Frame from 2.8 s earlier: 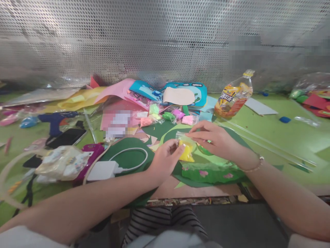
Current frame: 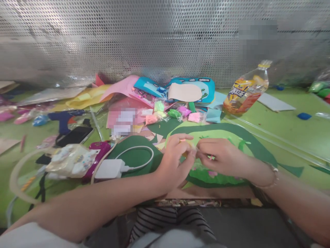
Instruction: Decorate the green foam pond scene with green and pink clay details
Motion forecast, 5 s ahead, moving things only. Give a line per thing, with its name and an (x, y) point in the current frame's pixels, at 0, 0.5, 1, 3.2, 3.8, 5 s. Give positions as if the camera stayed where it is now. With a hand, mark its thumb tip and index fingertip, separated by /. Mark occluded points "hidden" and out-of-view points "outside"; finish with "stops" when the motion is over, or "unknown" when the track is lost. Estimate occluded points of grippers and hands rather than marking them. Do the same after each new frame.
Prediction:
small bag of yellow clay: (193, 147) (189, 146) (191, 145) (197, 157) (163, 125) (151, 133)
thin clay sculpting stick: (209, 156) (205, 144) (211, 147) (213, 151) (218, 132) (202, 134)
left hand: (194, 152)/(192, 160) (189, 145)/(186, 154) (197, 155)/(186, 155) (206, 167)/(189, 161) (181, 141)/(172, 116) (213, 203)/(219, 194)
right hand: (203, 154)/(210, 163) (204, 146)/(194, 147) (202, 146)/(196, 148) (204, 150)/(203, 154) (207, 132)/(208, 136) (195, 135)/(192, 136)

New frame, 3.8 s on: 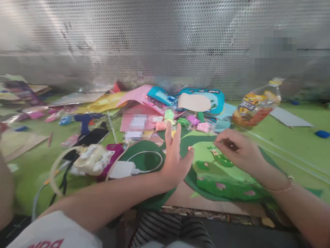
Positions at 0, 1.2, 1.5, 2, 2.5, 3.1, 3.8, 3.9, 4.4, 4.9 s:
small bag of yellow clay: (174, 133) (161, 139) (161, 139) (161, 139) (161, 139) (163, 134) (196, 137) (195, 139) (197, 146) (198, 148)
thin clay sculpting stick: (228, 144) (211, 145) (200, 149) (199, 149) (205, 148) (204, 148) (222, 151) (221, 151) (219, 151) (213, 154)
left hand: (191, 149)/(185, 125) (221, 217)/(228, 208) (223, 218)/(223, 207) (223, 218)/(221, 206) (218, 200)/(218, 193) (164, 144)/(166, 134) (198, 137)/(196, 138) (196, 137)/(195, 139) (199, 143)/(196, 144) (200, 145)/(196, 149)
right hand: (217, 143)/(218, 147) (204, 144)/(201, 146) (196, 148)/(192, 149) (195, 150)/(191, 149) (199, 147)/(192, 144) (203, 149)/(197, 149) (212, 150)/(209, 151) (212, 149)/(207, 149) (209, 149)/(203, 146) (208, 152)/(204, 152)

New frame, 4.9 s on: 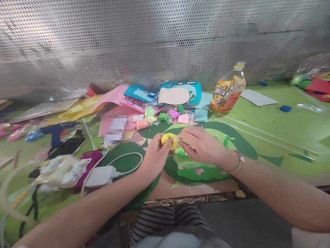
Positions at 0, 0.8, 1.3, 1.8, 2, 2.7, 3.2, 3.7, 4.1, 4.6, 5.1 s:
small bag of yellow clay: (170, 141) (174, 144) (162, 134) (149, 129) (145, 127) stops
thin clay sculpting stick: (187, 144) (191, 146) (196, 132) (193, 131) (194, 131) (192, 130) (193, 130) (191, 132) (186, 135) (181, 138) (178, 139)
left hand: (173, 138)/(171, 142) (177, 140)/(173, 146) (161, 131)/(161, 134) unknown
right hand: (181, 143)/(179, 144) (189, 146)/(186, 150) (190, 132)/(187, 137) (186, 132)/(185, 133) (186, 132)/(184, 132) (186, 130)/(181, 131) (185, 130)/(180, 133) (184, 133)/(179, 134) (181, 136)/(178, 139) (175, 138)/(173, 140) (178, 141)/(169, 138)

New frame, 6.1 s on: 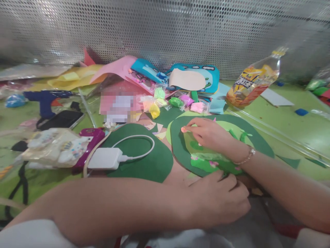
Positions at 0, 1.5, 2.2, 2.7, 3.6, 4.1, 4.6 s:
thin clay sculpting stick: (192, 126) (217, 106) (253, 88) hidden hidden hidden hidden
left hand: (239, 206)/(240, 200) (248, 204)/(238, 165) (233, 202)/(234, 174) (232, 200)/(229, 168) (222, 201)/(214, 167) (229, 197)/(213, 172) (218, 191)/(212, 171)
right hand: (194, 131)/(183, 131) (219, 114)/(201, 108) (254, 89)/(237, 87) unknown

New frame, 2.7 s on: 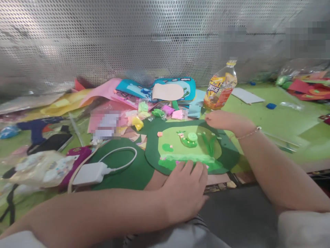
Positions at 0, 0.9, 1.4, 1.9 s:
left hand: (210, 197)/(206, 167) (203, 199)/(194, 168) (206, 194)/(193, 173) (197, 190)/(192, 172)

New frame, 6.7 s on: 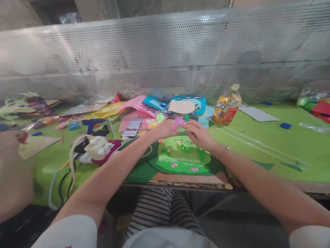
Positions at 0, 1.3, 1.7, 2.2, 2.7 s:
small bag of bright pink clay: (179, 123) (177, 128) (176, 130) (176, 131) (177, 132)
left hand: (179, 134)/(175, 130) (182, 131)/(178, 132) (178, 130)/(176, 131) (181, 134)/(178, 134) (180, 133)/(179, 136)
right hand: (187, 132)/(180, 127) (181, 132)/(185, 134) (180, 133)/(181, 136) (178, 135)/(184, 139) (177, 138)/(185, 139)

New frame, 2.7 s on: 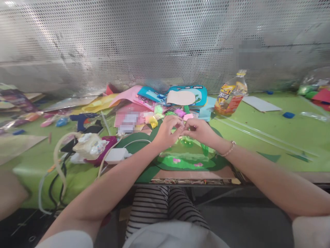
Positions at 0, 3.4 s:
small bag of bright pink clay: (179, 126) (188, 114)
left hand: (183, 126)/(181, 130) (178, 111)/(173, 107)
right hand: (179, 133)/(187, 133) (198, 118)/(196, 116)

